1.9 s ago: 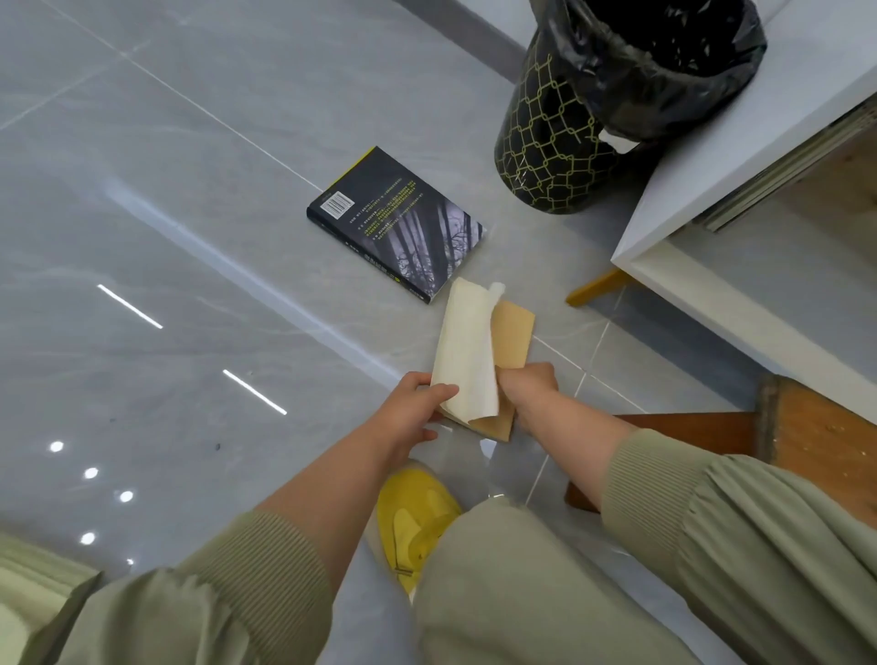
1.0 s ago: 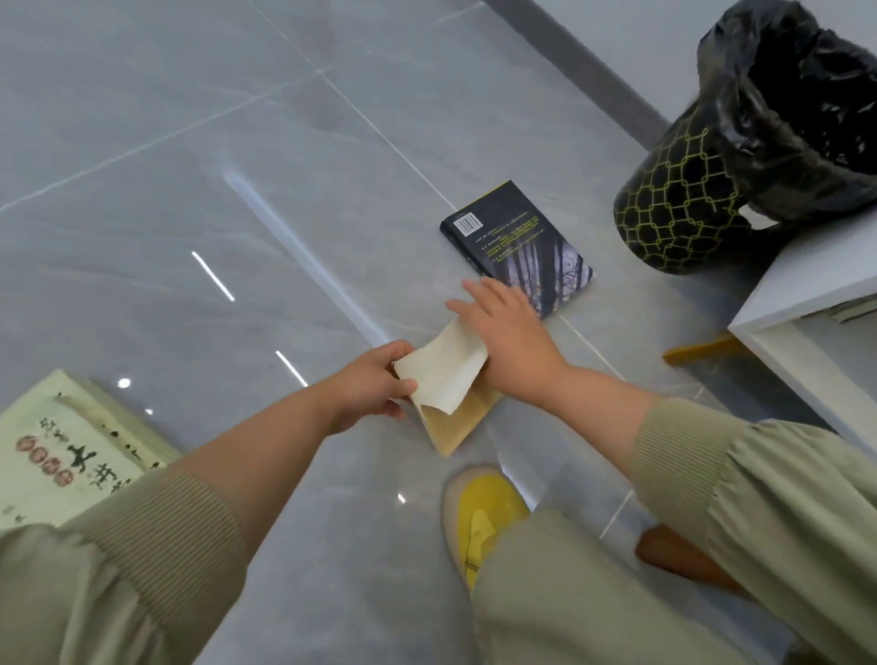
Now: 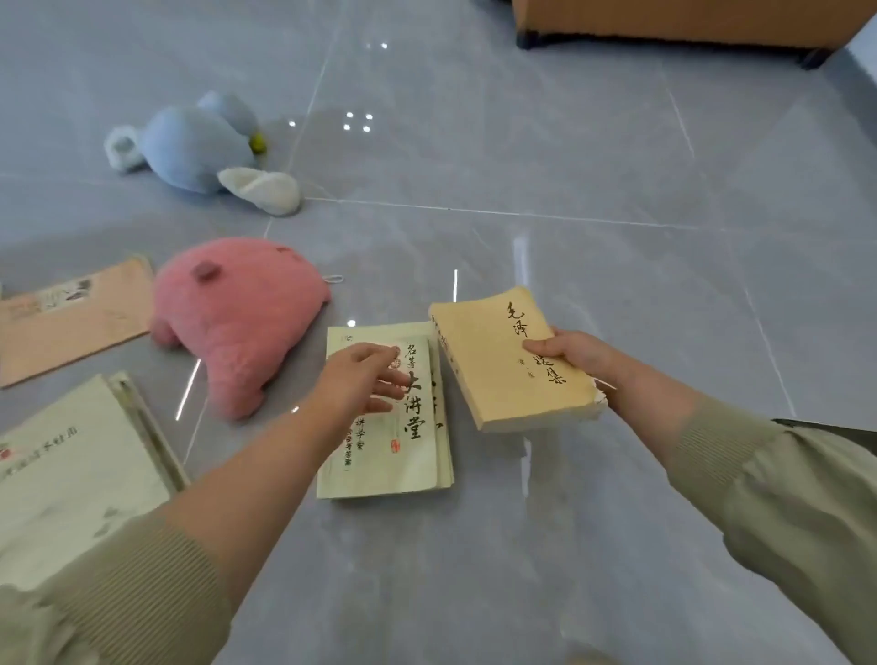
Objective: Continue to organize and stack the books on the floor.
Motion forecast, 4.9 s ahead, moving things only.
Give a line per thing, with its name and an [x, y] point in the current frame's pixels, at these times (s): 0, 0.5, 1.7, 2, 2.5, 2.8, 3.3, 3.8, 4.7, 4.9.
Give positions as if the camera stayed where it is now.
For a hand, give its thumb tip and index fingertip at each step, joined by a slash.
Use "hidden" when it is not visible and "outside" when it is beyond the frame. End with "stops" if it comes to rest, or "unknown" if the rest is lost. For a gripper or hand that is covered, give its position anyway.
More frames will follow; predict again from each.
tan paperback book: [513, 359] [441, 422] [437, 424] [437, 425] [434, 425] [437, 425] [461, 403] [474, 411] [399, 352] [378, 335]
pale green workbook with four red circles: [388, 425] [359, 416] [358, 384] [360, 379] [362, 401] [359, 411] [343, 365] [406, 403] [408, 371] [380, 385]
left hand: [392, 356]/[398, 357] [327, 404]/[327, 385] [352, 414]/[344, 389] [358, 413]/[344, 389] [352, 396]/[343, 391] [352, 402]/[344, 383] [308, 381]/[323, 362] [361, 398]/[357, 383] [395, 382]/[382, 356] [374, 405]/[366, 356]
right hand: [521, 349]/[512, 341] [457, 403]/[458, 384] [458, 407]/[455, 397] [458, 407]/[455, 397] [457, 407]/[452, 399] [458, 407]/[456, 395] [475, 386]/[476, 371] [466, 389]/[456, 380] [443, 382]/[437, 344] [412, 390]/[405, 341]

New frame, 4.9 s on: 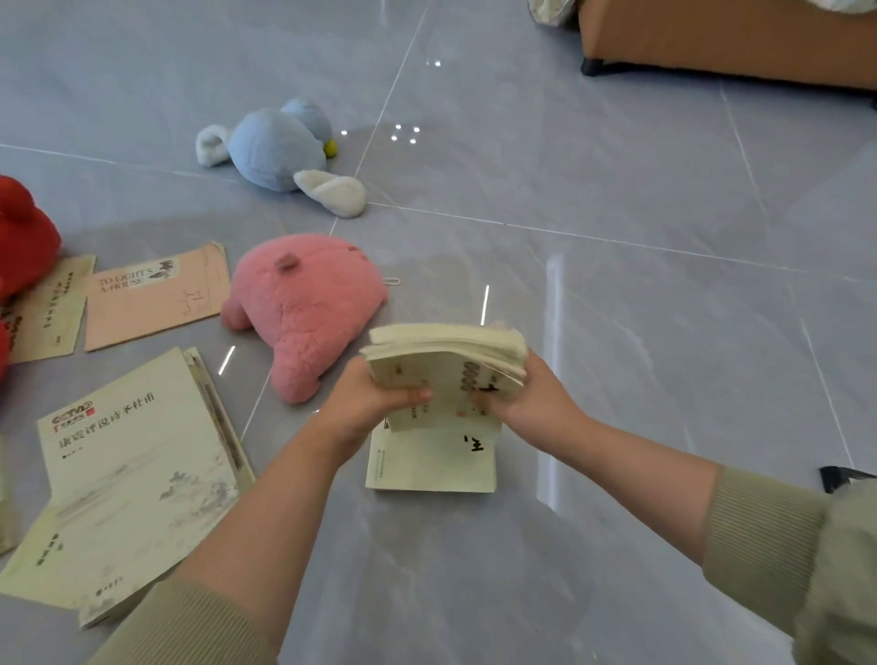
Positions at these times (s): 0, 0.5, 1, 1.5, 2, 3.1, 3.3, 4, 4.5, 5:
tan paperback book: [447, 336] [442, 355] [443, 345] [453, 352] [446, 342] hidden hidden hidden hidden hidden
pale green workbook with four red circles: [445, 384] [424, 397] [428, 395] [438, 397] [434, 402] [414, 411] [216, 427] stops
left hand: [439, 401]/[433, 355] [420, 410]/[434, 363] [408, 333]/[423, 337] [402, 331]/[419, 356] [393, 408]/[405, 380] [390, 418]/[366, 420] [368, 406]/[358, 411] [96, 360]/[118, 339] [88, 355]/[102, 343] [46, 349]/[59, 345]
right hand: [473, 392]/[472, 344] [458, 408]/[454, 371] [482, 345]/[467, 335] [461, 435]/[481, 341] [483, 400]/[473, 374] [461, 402]/[491, 408] [434, 387]/[458, 395] [190, 338]/[195, 335] [173, 313]/[175, 288] [180, 314]/[176, 282]

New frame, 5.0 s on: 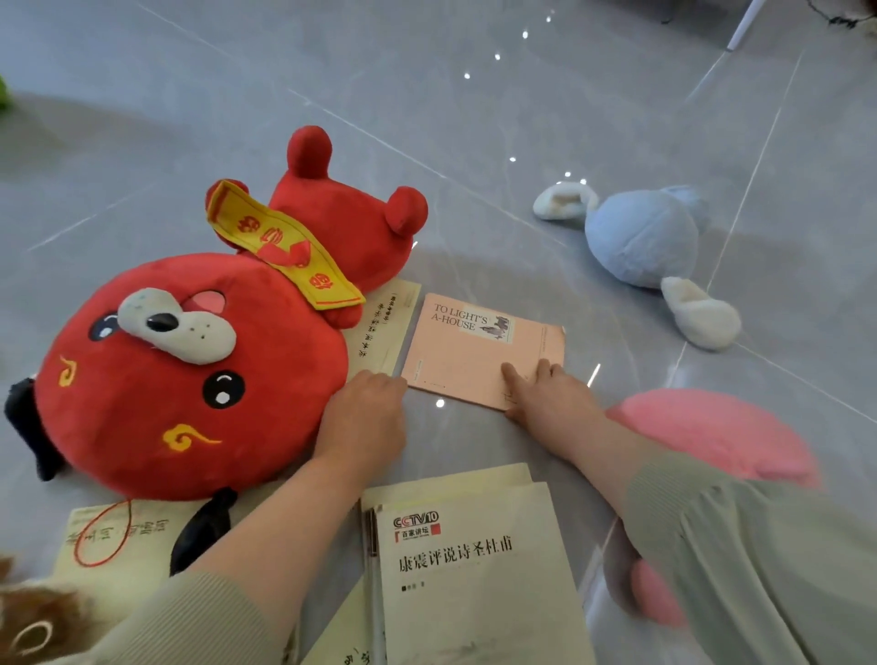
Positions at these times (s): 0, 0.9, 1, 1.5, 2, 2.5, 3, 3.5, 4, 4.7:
pink notebook: [482, 352] [478, 353] [462, 353] [417, 532] [489, 546] [482, 550] [496, 545] [426, 529] [386, 621] [346, 570]
thin pale green booklet: [384, 326] [347, 326] [351, 325] [409, 418] [472, 612] [458, 602] [459, 592] [485, 631] [490, 618] outside
thin pale green booklet: [343, 633] [343, 633] [343, 633] [343, 633] [343, 633] outside [292, 617] [309, 617] [417, 491] [453, 626]
left hand: [385, 403]/[391, 397] [329, 377]/[336, 358] [324, 386]/[332, 363] [307, 498]/[344, 438] outside/[418, 627] outside [236, 616]/[256, 607] [265, 653]/[279, 643] outside/[372, 637] outside/[418, 660]
right hand: [506, 402]/[504, 356] [527, 392]/[511, 389] [521, 390]/[506, 385] [576, 615]/[538, 588] outside/[486, 634] outside/[443, 629] outside/[437, 602] [529, 581]/[495, 612] [555, 569]/[544, 602] [508, 610]/[518, 641]

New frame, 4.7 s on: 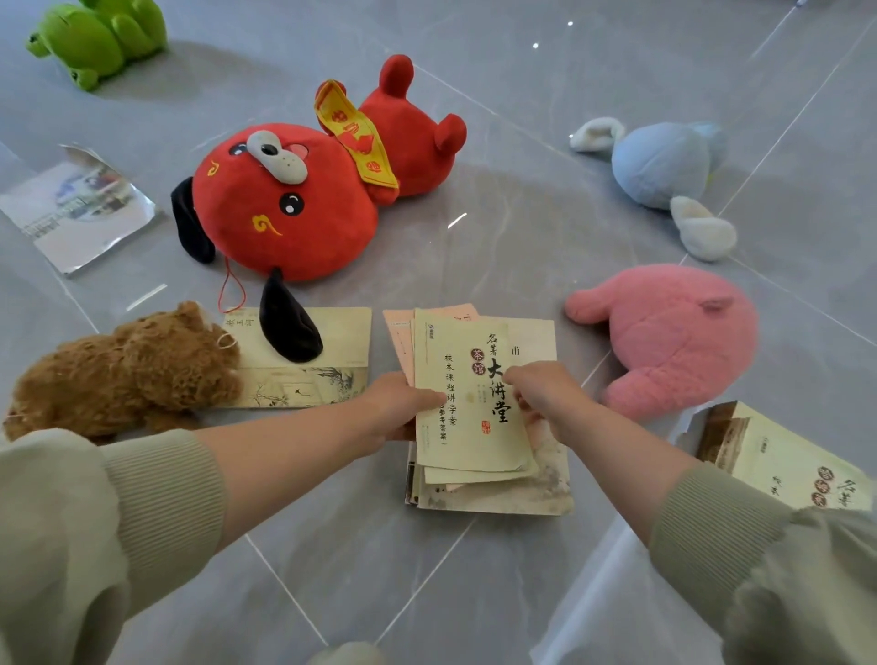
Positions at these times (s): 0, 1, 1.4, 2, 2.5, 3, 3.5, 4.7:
tan paperback book: hidden hidden hidden hidden hidden [849, 569] [815, 559] hidden
pale green workbook with four red circles: [798, 466] [798, 466] [798, 466] [779, 530] [776, 526] outside outside [798, 525]
pink notebook: [403, 343] [530, 224] [651, 281] [732, 381] [729, 369] [766, 383] [800, 433] hidden
thin pale green booklet: [480, 476] [507, 231] hidden hidden hidden hidden hidden hidden
thin pale green booklet: [469, 392] [496, 321] [610, 384] [600, 429] [598, 425] [645, 444] [692, 495] hidden
left hand: [441, 399]/[445, 393] [482, 314]/[480, 294] [604, 374]/[618, 364] [628, 409]/[651, 399] [633, 411]/[657, 400] [691, 434]/[708, 414] [745, 491]/[745, 473] [759, 512]/[746, 487]
right hand: [506, 380]/[510, 393] [522, 328]/[525, 308] [662, 389]/[679, 370] [785, 495]/[796, 436] [784, 492]/[799, 461] outside outside [819, 470]/[811, 476]

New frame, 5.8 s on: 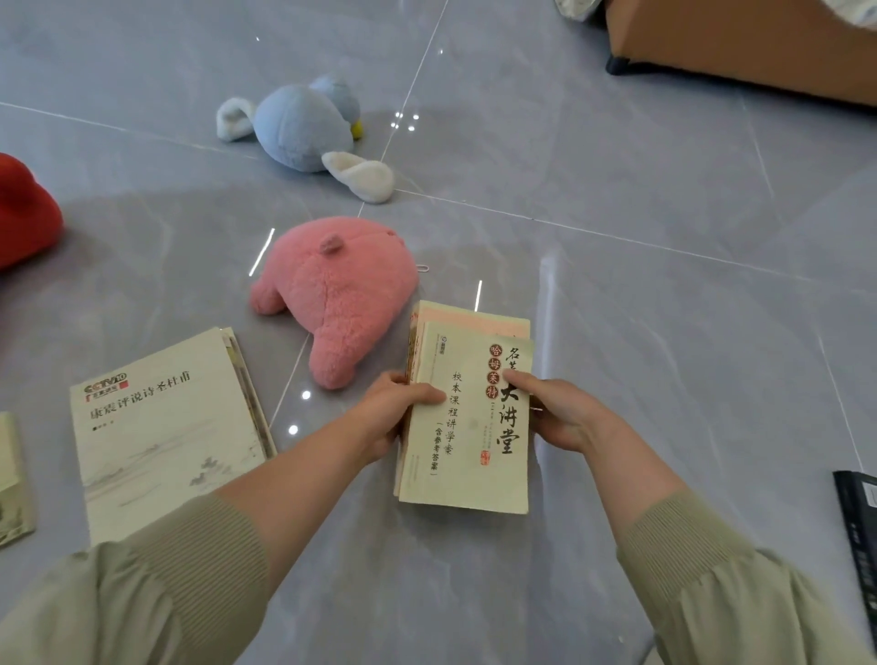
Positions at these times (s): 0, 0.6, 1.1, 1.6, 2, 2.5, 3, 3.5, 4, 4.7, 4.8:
tan paperback book: hidden [468, 360] [466, 380] hidden hidden hidden hidden hidden hidden hidden hidden
pale green workbook with four red circles: [470, 415] [465, 403] [464, 418] [481, 373] [492, 398] [487, 351] stops
thick pale green books: [473, 313] [478, 310] [475, 333] [485, 260] [491, 478] [410, 361] stops
pink notebook: [473, 324] [475, 341] [473, 363] [484, 273] hidden hidden hidden hidden hidden hidden hidden
stack of large cream books: [171, 439] [171, 439] [171, 439] [171, 439] [171, 439] [171, 439] [171, 439] [171, 439] [171, 439] [202, 444] [195, 445]
left hand: [446, 403]/[431, 384] [443, 421]/[422, 319] [445, 429]/[438, 346] [463, 378]/[437, 333] [471, 390]/[455, 396] [442, 376]/[412, 346] [228, 348]/[253, 338] outside outside [149, 456]/[137, 465] [147, 457]/[121, 458]
right hand: [498, 379]/[495, 390] [486, 428]/[505, 347] [480, 444]/[495, 366] [505, 341]/[504, 341] [511, 354]/[503, 399] [503, 316]/[530, 308] [330, 303]/[340, 275] outside [14, 382]/[88, 359] [208, 422]/[225, 424] [207, 418]/[223, 420]

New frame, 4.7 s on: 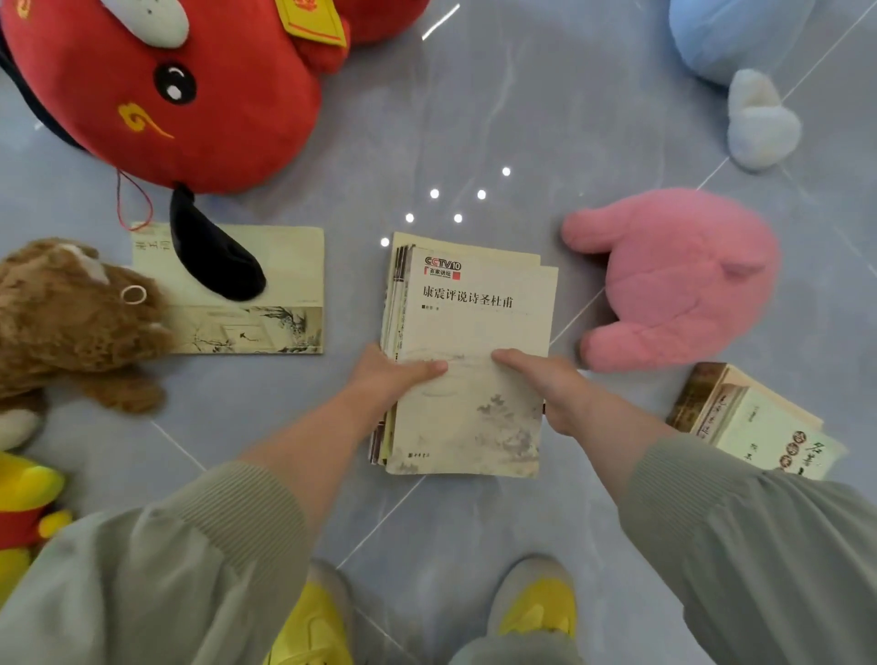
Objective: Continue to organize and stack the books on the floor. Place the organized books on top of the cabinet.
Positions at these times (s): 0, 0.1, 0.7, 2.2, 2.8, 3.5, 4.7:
stack of large cream books: [469, 359] [469, 362] [674, 605] hidden hidden hidden hidden
left hand: [447, 365]/[419, 353] [448, 368]/[424, 353] [560, 516]/[557, 518] unknown
right hand: [493, 353]/[495, 353] [496, 352]/[500, 355] [707, 506]/[671, 560] unknown

